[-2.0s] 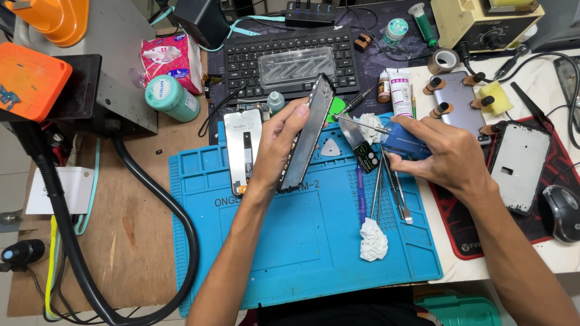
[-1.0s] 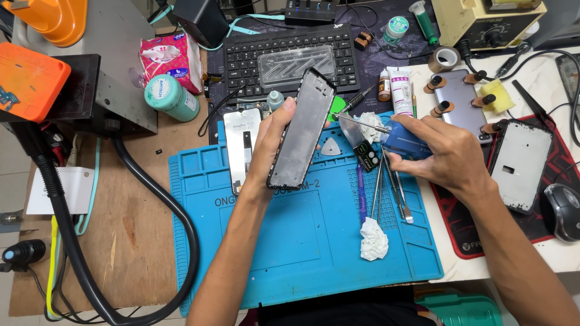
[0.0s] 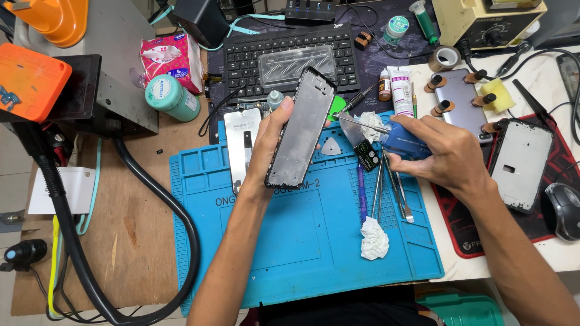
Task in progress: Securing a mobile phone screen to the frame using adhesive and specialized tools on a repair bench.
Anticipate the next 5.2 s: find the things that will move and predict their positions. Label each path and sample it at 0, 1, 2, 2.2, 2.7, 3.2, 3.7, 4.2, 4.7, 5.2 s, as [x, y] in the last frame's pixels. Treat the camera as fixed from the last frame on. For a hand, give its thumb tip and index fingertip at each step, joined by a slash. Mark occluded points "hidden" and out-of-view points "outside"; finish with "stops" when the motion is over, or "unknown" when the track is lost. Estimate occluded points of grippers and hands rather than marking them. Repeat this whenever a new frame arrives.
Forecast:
left hand: [290, 100]/[322, 102] [302, 108]/[326, 100] [300, 105]/[324, 97] [299, 105]/[323, 97] [313, 116]/[319, 94] [311, 116]/[317, 93] [303, 109]/[313, 92] [290, 99]/[318, 99] [286, 97]/[315, 100] [276, 95]/[320, 98]

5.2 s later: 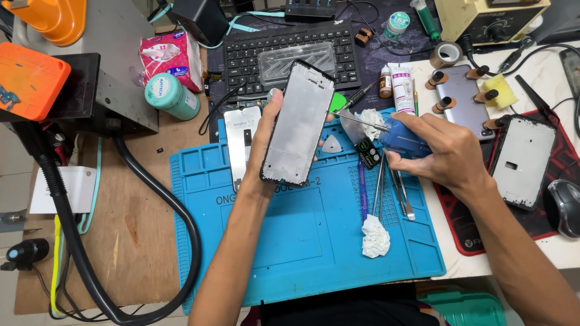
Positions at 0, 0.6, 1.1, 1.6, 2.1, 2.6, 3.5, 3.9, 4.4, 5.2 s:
left hand: [276, 93]/[321, 95] [295, 102]/[320, 94] [301, 106]/[319, 89] [297, 102]/[319, 91] [292, 101]/[317, 92] [295, 101]/[319, 92] [297, 102]/[319, 92] [299, 104]/[319, 91] [301, 105]/[318, 89] [298, 102]/[318, 91]
right hand: [391, 147]/[395, 117] [390, 148]/[397, 115] [389, 152]/[393, 118] [386, 157]/[390, 124] [385, 159]/[389, 124] [385, 160]/[390, 124] [389, 155]/[391, 122] [391, 148]/[395, 116] [390, 151]/[393, 118] [388, 155]/[391, 122]

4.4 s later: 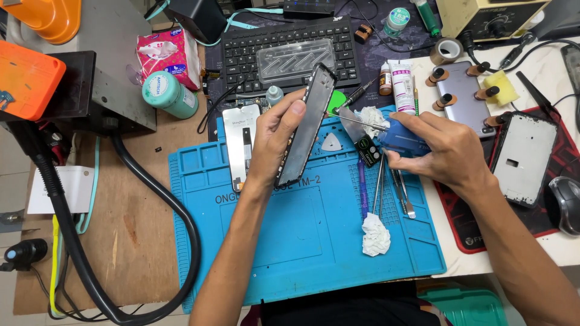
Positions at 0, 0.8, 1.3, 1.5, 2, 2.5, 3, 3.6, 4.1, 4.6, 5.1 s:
black and silver phone frame: [305, 126] [305, 124] [301, 120] [301, 119] [303, 119] [300, 119] [297, 117] [296, 113] [297, 113] [292, 109] [295, 107]
blue rotary glue remover tool: [404, 139] [402, 142] [396, 149] [394, 150] [397, 148] [394, 151] [392, 152] [405, 143] [401, 146] [398, 149] [398, 140]
left hand: [302, 104]/[318, 87] [298, 100]/[319, 89] [291, 97]/[315, 87] [289, 95]/[316, 89] [290, 96]/[315, 90] [285, 94]/[312, 99] [280, 92]/[307, 96] [265, 89]/[307, 77] [301, 108]/[305, 90] [298, 107]/[288, 80] [301, 105]/[292, 73]
right hand: [390, 149]/[394, 115] [389, 153]/[392, 120] [384, 162]/[386, 125] [380, 165]/[384, 128] [383, 162]/[386, 125] [382, 166]/[384, 128] [380, 168]/[382, 133] [389, 153]/[394, 119] [385, 158]/[389, 123] [384, 161]/[388, 127] [384, 155]/[388, 119]

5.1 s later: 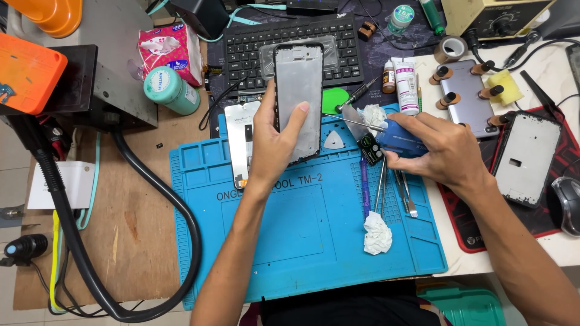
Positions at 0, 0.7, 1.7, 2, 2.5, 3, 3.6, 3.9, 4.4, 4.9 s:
black and silver phone frame: [298, 104] [314, 98] [314, 99] [311, 98] [309, 98] [306, 100] [304, 100] [305, 103] [362, 159] [370, 179]
blue rotary glue remover tool: [401, 139] [400, 139] [400, 140] [397, 142] [397, 143] [397, 144] [396, 145] [400, 142] [401, 165] [402, 172]
left hand: [305, 102]/[296, 70] [314, 112]/[304, 79] [313, 111]/[308, 77] [312, 108]/[306, 78] [310, 107]/[307, 76] [309, 107]/[293, 76] [307, 105]/[299, 75] [309, 106]/[308, 76] [362, 154]/[362, 118] [340, 143]/[335, 138]
right hand: [386, 153]/[392, 117] [384, 154]/[392, 118] [383, 159]/[391, 118] [381, 162]/[390, 119] [381, 163]/[387, 122] [382, 161]/[387, 122] [381, 162]/[387, 122] [384, 162]/[387, 121] [400, 156]/[370, 145] [391, 178]/[367, 168]

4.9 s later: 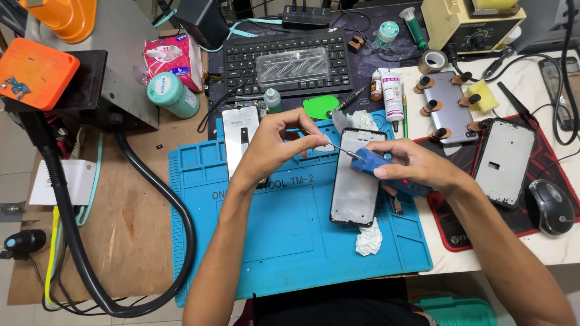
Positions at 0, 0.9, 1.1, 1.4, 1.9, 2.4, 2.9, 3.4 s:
black and silver phone frame: [357, 177] [402, 183] [401, 185] [424, 164] [373, 160] [349, 150] [341, 141] [303, 109]
blue rotary glue remover tool: [386, 171] [428, 176] [427, 177] [461, 156] [410, 156] [388, 147] [379, 138] [396, 133]
left hand: [328, 142]/[323, 137] [340, 167]/[324, 166] [338, 172]/[322, 170] [277, 127]/[266, 126] [329, 146]/[320, 149] [316, 112]/[350, 116] [329, 121]/[352, 115] [283, 101]/[306, 88]
right hand: [375, 176]/[355, 169] [426, 198]/[399, 164] [426, 199]/[401, 166] [459, 176]/[432, 151] [402, 163]/[377, 150] [377, 149]/[359, 133] [365, 144]/[355, 125] [372, 147]/[381, 107]

